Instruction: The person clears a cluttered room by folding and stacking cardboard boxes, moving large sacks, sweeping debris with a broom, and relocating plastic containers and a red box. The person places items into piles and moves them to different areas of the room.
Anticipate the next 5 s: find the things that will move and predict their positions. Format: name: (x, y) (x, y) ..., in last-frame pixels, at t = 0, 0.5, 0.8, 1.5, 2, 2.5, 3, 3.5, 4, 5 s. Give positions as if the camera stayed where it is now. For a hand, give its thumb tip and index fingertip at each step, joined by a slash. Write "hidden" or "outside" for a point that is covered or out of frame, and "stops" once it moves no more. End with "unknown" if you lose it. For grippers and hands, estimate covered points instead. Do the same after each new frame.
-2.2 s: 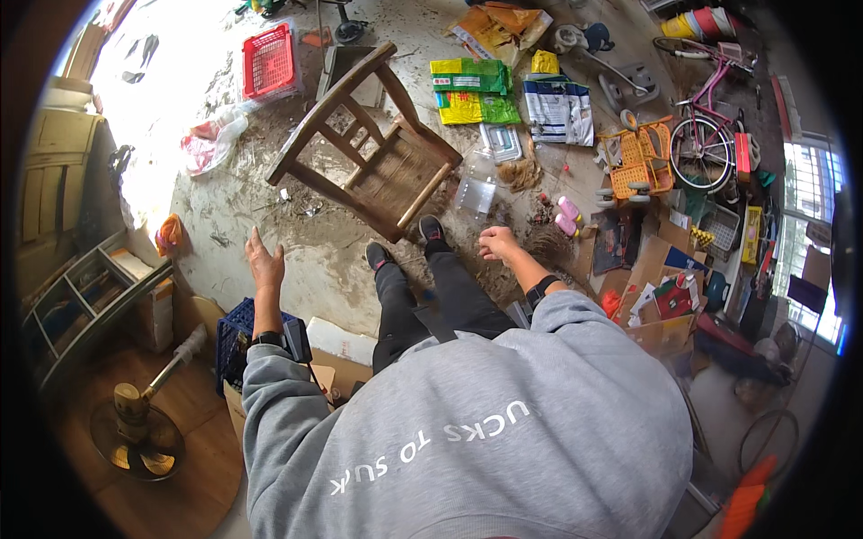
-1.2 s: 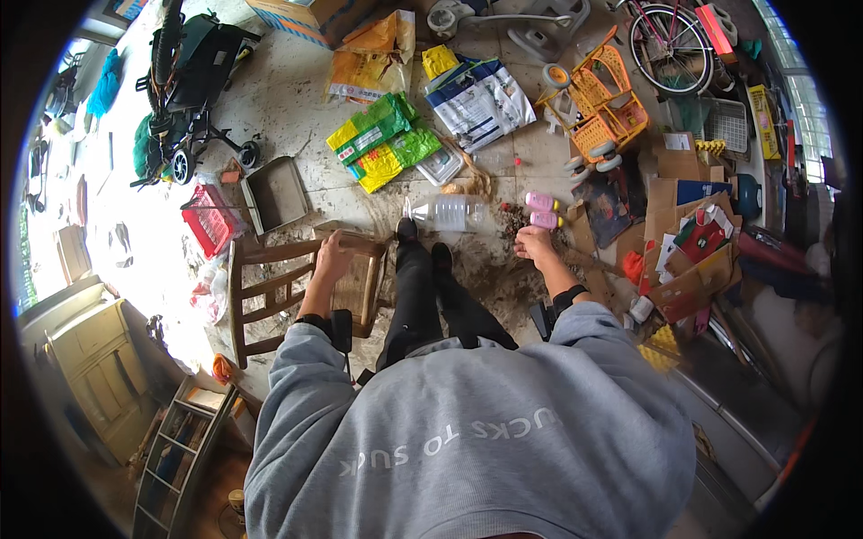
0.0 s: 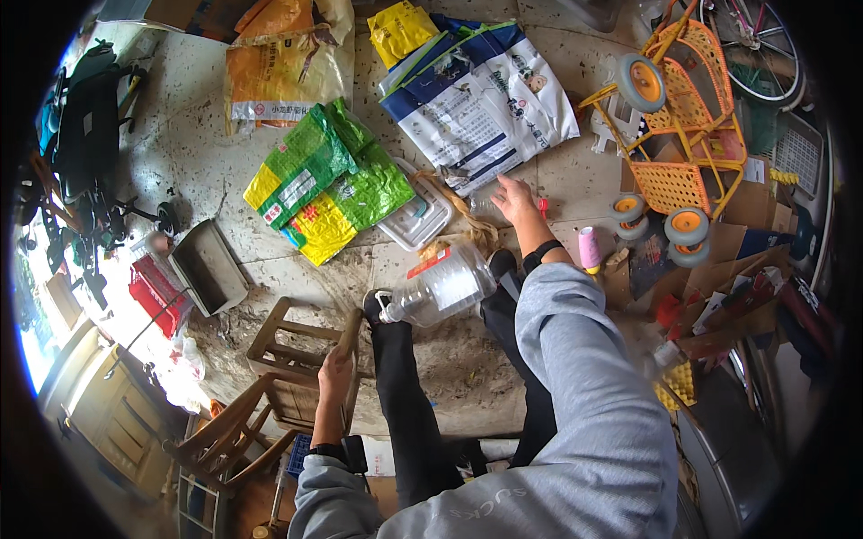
wooden chair: (276, 395) (280, 382) (253, 422) hidden hidden hidden hidden hidden hidden hidden
bundle of folded printed sacks: (475, 102) (460, 102) (495, 120) outside outside (615, 514) (633, 513) (613, 521) stops
left hand: (349, 362)/(338, 347) (355, 340)/(344, 324) (359, 344)/(348, 320) outside/(336, 453) outside outside/(613, 533) (641, 523)/(644, 509) (630, 518)/(626, 510) (635, 510)/(632, 506) (624, 519)/(630, 521)
right hand: (497, 175)/(502, 176) (508, 144)/(508, 142) (561, 173)/(565, 165) outside outside (569, 531)/(565, 519) (592, 532)/(592, 526) (576, 535)/(574, 534) (593, 535)/(590, 535) (598, 525)/(596, 523)

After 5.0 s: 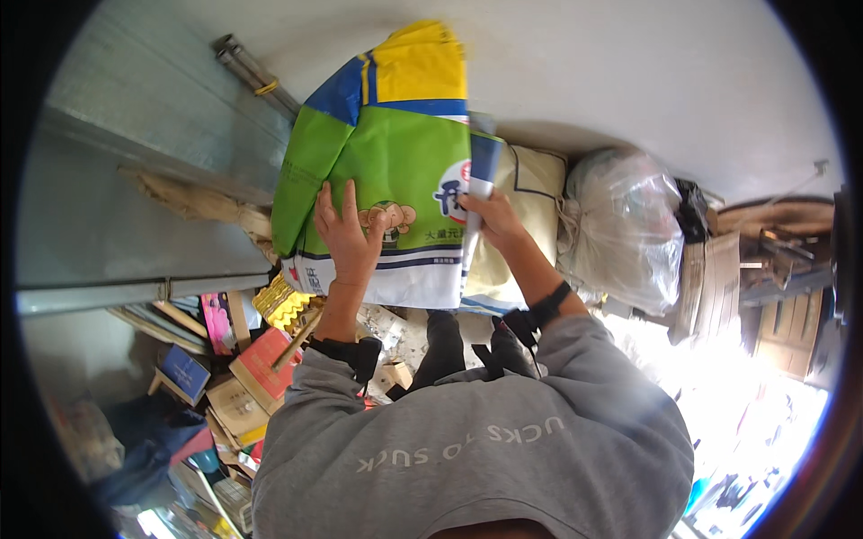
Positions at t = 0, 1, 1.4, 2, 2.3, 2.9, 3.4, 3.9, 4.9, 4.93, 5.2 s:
bundle of folded printed sacks: (388, 182) (397, 193) (406, 191) (402, 204) (398, 210) (387, 190) (463, 193) (484, 220) (536, 206) (534, 204) (505, 213)
left hand: (384, 218)/(354, 187) (397, 199)/(377, 152) (397, 195)/(381, 154) (377, 189)/(345, 150) (320, 222)/(296, 231) (330, 264)/(341, 265) (376, 256)/(378, 241) (446, 293)/(446, 297) (454, 261)/(459, 241) (450, 262)/(452, 238) (410, 224)/(417, 217)
right hand: (462, 200)/(460, 185) (418, 230)/(436, 182) (414, 226)/(431, 186) (461, 222)/(474, 219) (455, 222)/(459, 219) (443, 206)/(442, 198) (537, 228)/(535, 219) (537, 215)/(559, 200) (548, 287)/(553, 263) (560, 277)/(568, 253) (594, 246)/(611, 226)

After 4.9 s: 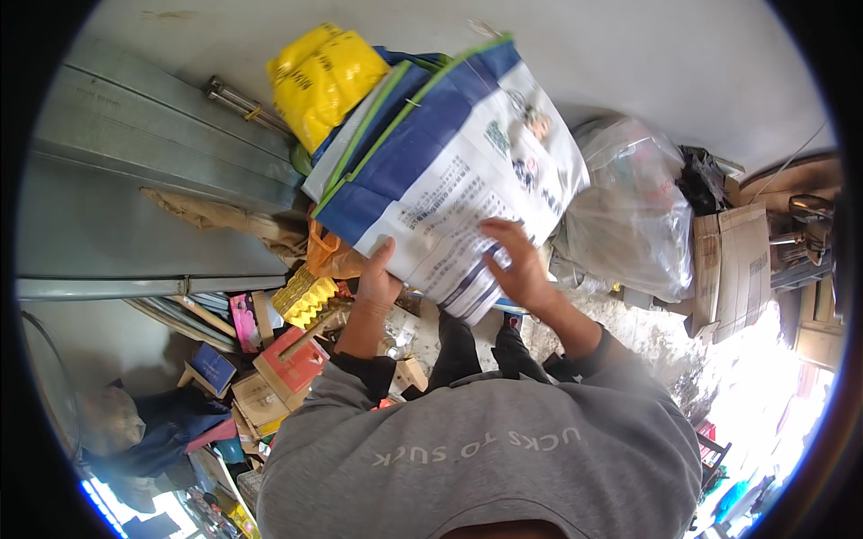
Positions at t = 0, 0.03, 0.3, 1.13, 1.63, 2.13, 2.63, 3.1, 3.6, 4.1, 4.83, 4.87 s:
bundle of folded printed sacks: (445, 175) (447, 174) (453, 193) (470, 217) (462, 213) (462, 216) (470, 221) (476, 217) (467, 191) stops
left hand: (388, 239)/(401, 222) (385, 241)/(396, 220) (368, 214)/(381, 208) (420, 219)/(401, 197) (467, 227)/(445, 183) (467, 221)/(440, 180) (455, 208)/(435, 169) (452, 244)/(447, 210) (469, 229)/(467, 204) (581, 330)/(595, 306) (550, 436)/(554, 434) (547, 429)/(551, 428)
right hand: (487, 261)/(483, 233) (504, 250)/(504, 222) (566, 220)/(585, 197) (544, 267)/(544, 273) (508, 238)/(540, 206) (504, 238)/(527, 210) (537, 229)/(560, 208) (603, 363)/(601, 365) (563, 445)/(557, 443) (553, 500)/(546, 496) (463, 440)/(453, 444) (463, 438)/(453, 441)

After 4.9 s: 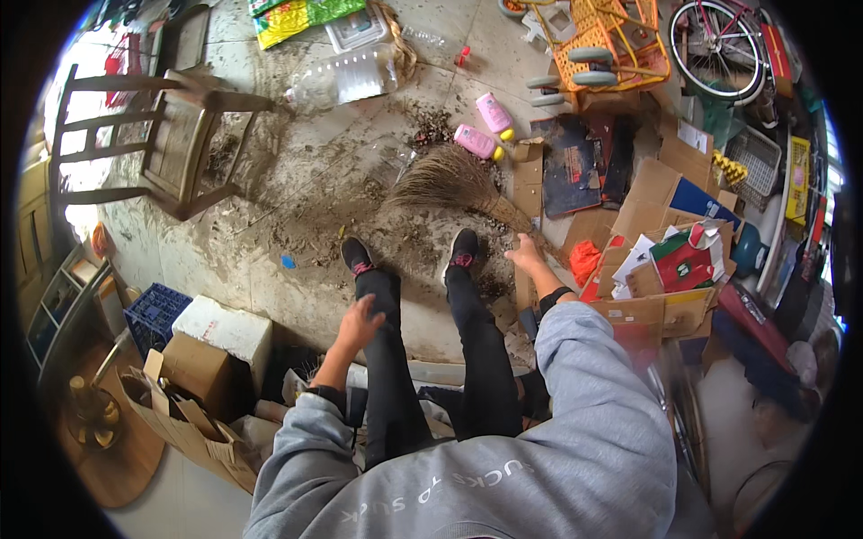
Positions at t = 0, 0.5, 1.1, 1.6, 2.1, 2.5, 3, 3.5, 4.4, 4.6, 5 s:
straw broom: (472, 193) (470, 194) (494, 241) (498, 252) (431, 329) (357, 387) (266, 355) (292, 356) (377, 352) (372, 367) (411, 362)
left hand: (381, 310)/(372, 289) (382, 327)/(378, 308) (400, 300)/(395, 287) (372, 232)/(371, 219) (388, 176)/(390, 165) (422, 329)/(428, 314) (410, 315)/(418, 303) (385, 307)/(392, 296) (408, 297)/(411, 285) (452, 290)/(452, 282) (484, 263)/(481, 253)
right hand: (506, 253)/(521, 233) (494, 224)/(507, 198) (482, 300)/(510, 271) (464, 330)/(475, 322) (381, 377)/(394, 366) (332, 396)/(334, 392) (265, 364)/(259, 367) (285, 361)/(279, 361) (379, 347)/(371, 342) (387, 363)/(382, 359) (426, 357)/(421, 356)

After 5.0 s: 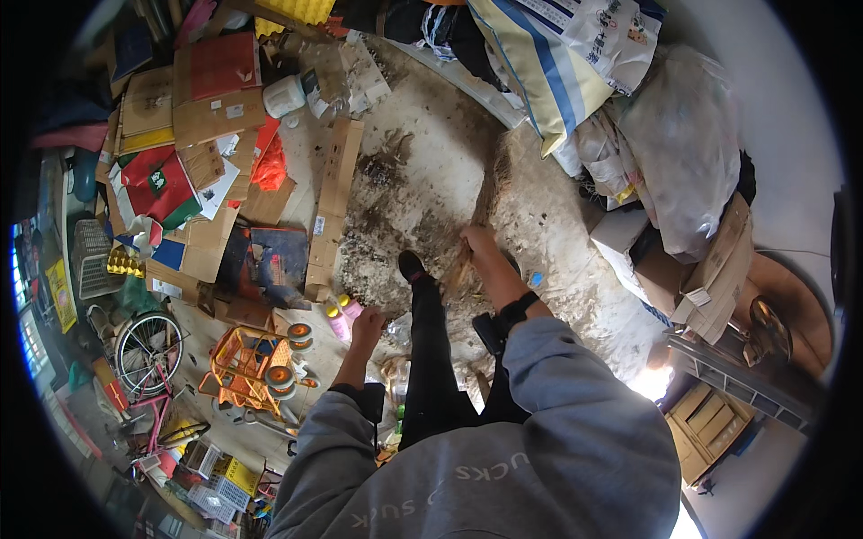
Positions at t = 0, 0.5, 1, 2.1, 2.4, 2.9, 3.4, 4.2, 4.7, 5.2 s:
straw broom: (491, 195) (462, 185) (463, 190) (541, 252) (496, 243) (441, 174) (380, 280) (437, 204) (405, 249) (318, 294)
left hand: (381, 315)/(381, 311) (388, 306)/(387, 301) (382, 310)/(381, 306) (478, 329)/(471, 319) (466, 339)/(459, 331) (371, 321)/(369, 313) (380, 326)/(377, 320) (446, 302)/(438, 296) (445, 302)/(458, 295) (381, 330)/(387, 328)
right hand: (468, 229)/(473, 226) (442, 219)/(449, 217) (457, 253)/(478, 226) (538, 319)/(548, 295) (501, 301)/(512, 273) (444, 231)/(460, 204) (433, 314)/(430, 280) (488, 261)/(482, 235) (443, 271)/(439, 257) (332, 195)/(339, 189)

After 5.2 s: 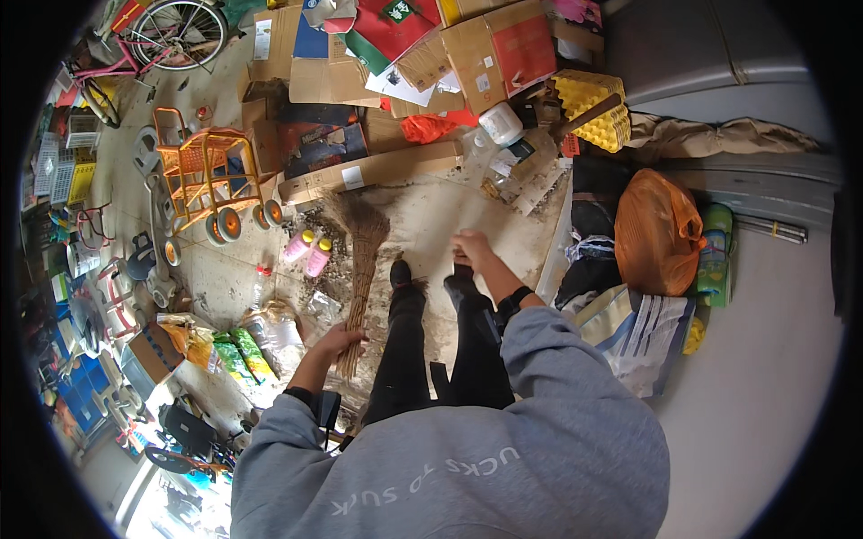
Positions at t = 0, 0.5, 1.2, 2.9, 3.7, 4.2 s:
straw broom: (361, 263) (370, 264) (368, 223) stops
clear plastic tub: (476, 143) (476, 143) (436, 204) (432, 207) (419, 183) (434, 182)
white plastic jar with pale blue lid: (500, 124) (500, 124) (500, 124) (472, 135) (454, 120) (454, 120)
flattened red and brown cardboard box: (500, 57) (500, 57) (500, 57) (500, 57) (500, 102) (498, 112)
left hand: (363, 335)/(363, 334) (394, 384)/(380, 372) (432, 179)/(415, 181) (429, 181)/(419, 189) (410, 159)/(418, 165) (427, 155)/(430, 161)
right hand: (451, 238)/(454, 236) (482, 170)/(499, 157) (455, 180)/(451, 178) (487, 150)/(493, 151) (499, 145)/(506, 149) (528, 138)/(541, 131)

